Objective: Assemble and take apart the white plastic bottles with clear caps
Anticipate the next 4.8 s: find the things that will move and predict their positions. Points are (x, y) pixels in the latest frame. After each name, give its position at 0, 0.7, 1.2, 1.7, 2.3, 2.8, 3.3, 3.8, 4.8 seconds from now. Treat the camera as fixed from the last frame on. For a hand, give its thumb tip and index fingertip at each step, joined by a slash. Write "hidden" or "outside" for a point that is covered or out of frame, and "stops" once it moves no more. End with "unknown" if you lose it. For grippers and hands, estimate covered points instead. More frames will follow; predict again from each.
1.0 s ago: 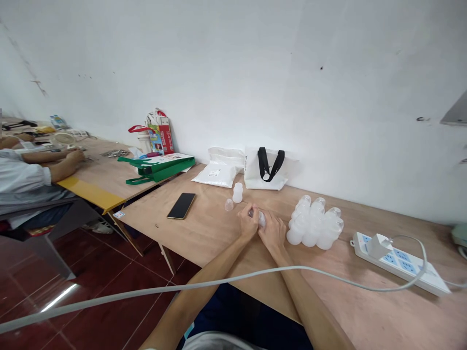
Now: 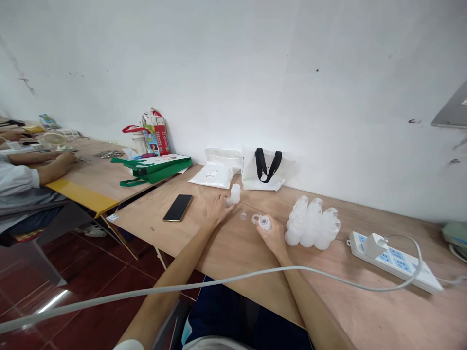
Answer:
white plastic bottle: (265, 224) (261, 223) (259, 222) (260, 224) (258, 221) (262, 220) (264, 219) (264, 219) (253, 229)
clear silicone nipple: (263, 220) (255, 217) (253, 215) (253, 216) (252, 210) (254, 208) (241, 208) (241, 213) hidden
left hand: (235, 202)/(226, 200) (257, 215)/(259, 215) (256, 212)/(255, 217) (254, 213)/(253, 219) (252, 207)/(251, 212) (256, 211)/(255, 206) (246, 209)/(243, 204) (249, 215)/(245, 218) (255, 218)/(252, 223)
right hand: (257, 223)/(260, 224) (258, 227)/(259, 219) (258, 227)/(257, 218) (259, 231)/(254, 221) (256, 226)/(258, 218) (256, 224)/(259, 218) (260, 224)/(264, 214) (260, 224)/(264, 214) (254, 233)/(253, 220)

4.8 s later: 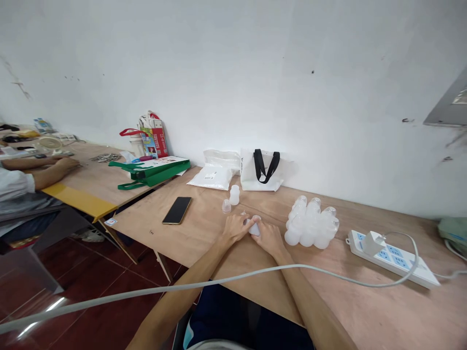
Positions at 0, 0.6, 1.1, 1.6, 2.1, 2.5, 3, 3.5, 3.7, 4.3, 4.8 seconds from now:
white plastic bottle: (254, 229) (256, 226) (258, 227) (259, 224) (258, 223) (259, 225) (273, 213) (259, 202) (246, 198) stops
left hand: (255, 218)/(252, 224) (253, 216)/(251, 225) (256, 220)/(255, 223) (258, 222)/(256, 218) (256, 215)/(253, 219) (258, 217)/(251, 222) (259, 223)/(258, 215) (257, 224)/(259, 212) (256, 223)/(258, 210) (259, 220)/(260, 215) (307, 234)/(298, 216)
right hand: (255, 233)/(254, 221) (258, 232)/(256, 221) (259, 232)/(256, 222) (260, 227)/(261, 222) (264, 226)/(260, 220) (262, 228)/(261, 222) (268, 214)/(276, 209) (258, 208)/(258, 206) (256, 208)/(253, 207) (264, 218)/(258, 210) unknown

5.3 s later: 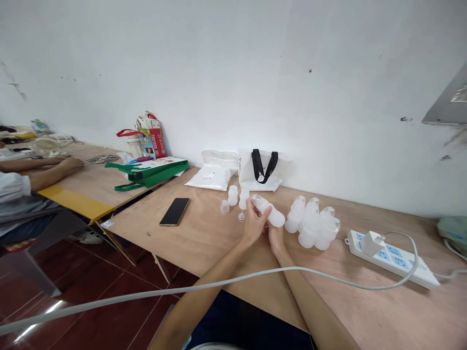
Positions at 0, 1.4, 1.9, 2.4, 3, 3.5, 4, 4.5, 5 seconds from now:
white plastic bottle: (273, 215) (266, 224) (265, 225) (262, 234) (257, 232) (255, 228) (257, 234) (257, 226) (264, 205)
clear bottle cap: (257, 201) (215, 189) (224, 202) stops
white screw ring: (262, 206) (264, 220) (263, 221) (257, 230) (254, 228) (250, 224) (251, 229) (252, 222) (255, 237)
left hand: (269, 208)/(258, 197) (220, 186)/(216, 189) (231, 201)/(224, 197) (261, 237)/(261, 226) (259, 221)/(255, 227) (258, 219)/(248, 228) (258, 231)/(254, 224) (253, 215)/(246, 223) (265, 244)/(256, 239)
right hand: (266, 214)/(262, 214) (261, 226)/(266, 221) (259, 226)/(264, 222) (258, 240)/(255, 229) (257, 235)/(257, 225) (257, 232)/(255, 222) (256, 236)/(254, 226) (264, 228)/(258, 220) (261, 207)/(266, 200)

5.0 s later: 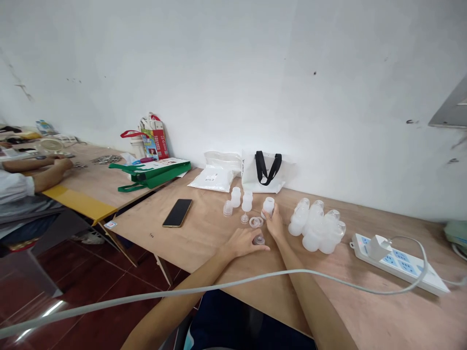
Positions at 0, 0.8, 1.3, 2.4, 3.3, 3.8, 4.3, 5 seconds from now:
white plastic bottle: (297, 223) (297, 223) (297, 223) (295, 225) (273, 227) (262, 239) (271, 234) (272, 230)
clear bottle cap: hidden hidden hidden hidden (278, 215) (251, 233) (214, 215) (224, 218)
white screw ring: (258, 239) (260, 226) (266, 225) stops
clear silicone nipple: (259, 239) (257, 224) (245, 214) stops
left hand: (268, 247)/(260, 241) (260, 228)/(259, 229) (248, 215)/(247, 216) (245, 211)/(240, 217) (251, 216)/(245, 213) (264, 241)/(257, 232) (226, 212)/(220, 221) (237, 220)/(235, 214)
right hand: (264, 209)/(269, 202) (259, 233)/(261, 227) (262, 229)/(269, 226) (299, 209)/(299, 207) (270, 221)/(278, 209) (261, 246)/(258, 234) (267, 238)/(268, 229) (263, 230)/(265, 223)

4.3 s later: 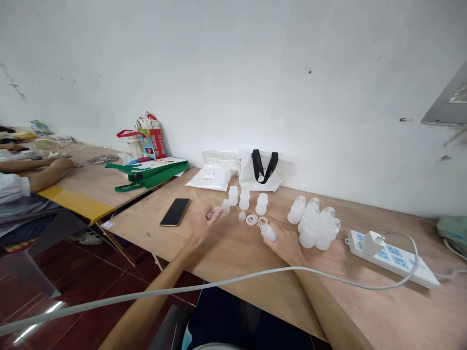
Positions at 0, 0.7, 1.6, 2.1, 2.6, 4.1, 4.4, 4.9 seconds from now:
white plastic bottle: (269, 232) (270, 228) (259, 240) (261, 237) (262, 240) (276, 205) (259, 196) (259, 196)
clear bottle cap: (212, 214) (222, 217) stops
white screw ring: (265, 228) (268, 223) (254, 237) (258, 233) (259, 233) (257, 227) (258, 227) (259, 223)
left hand: (223, 211)/(218, 220) (234, 219)/(232, 213) (259, 228)/(249, 245) (262, 225)/(254, 233) (265, 234)/(258, 234) (265, 236)/(260, 224) (265, 237)/(262, 225) (260, 223)/(264, 215)
right hand: (265, 236)/(265, 227) (260, 228)/(263, 221) (257, 241)/(257, 234) (260, 239)/(261, 229) (262, 242)/(262, 233) (274, 209)/(280, 201) (272, 208)/(269, 200) (261, 229)/(261, 217)

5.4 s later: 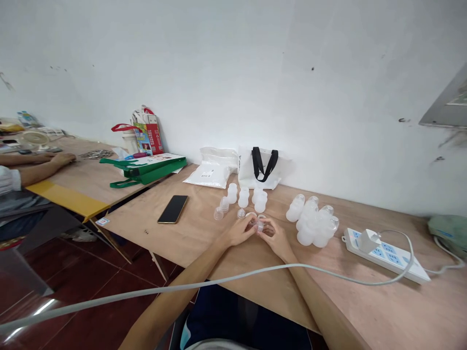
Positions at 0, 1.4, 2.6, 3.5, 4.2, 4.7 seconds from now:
white plastic bottle with clear cap: (306, 232) (306, 232) (306, 232) (306, 232) (302, 223) (299, 221)
white screw ring: (260, 226) (268, 218) (263, 216) stops
clear silicone nipple: (257, 225) (240, 208) (241, 210) stops
left hand: (257, 226)/(259, 225) (243, 204)/(239, 204) (246, 209)/(245, 208) (248, 210)/(246, 210) (247, 211)/(241, 203) (246, 215)/(243, 208)
right hand: (257, 232)/(259, 223) (265, 219)/(269, 216) (261, 219)/(263, 213) (261, 222)/(264, 213) (294, 219)/(292, 207) (297, 217)/(296, 207)

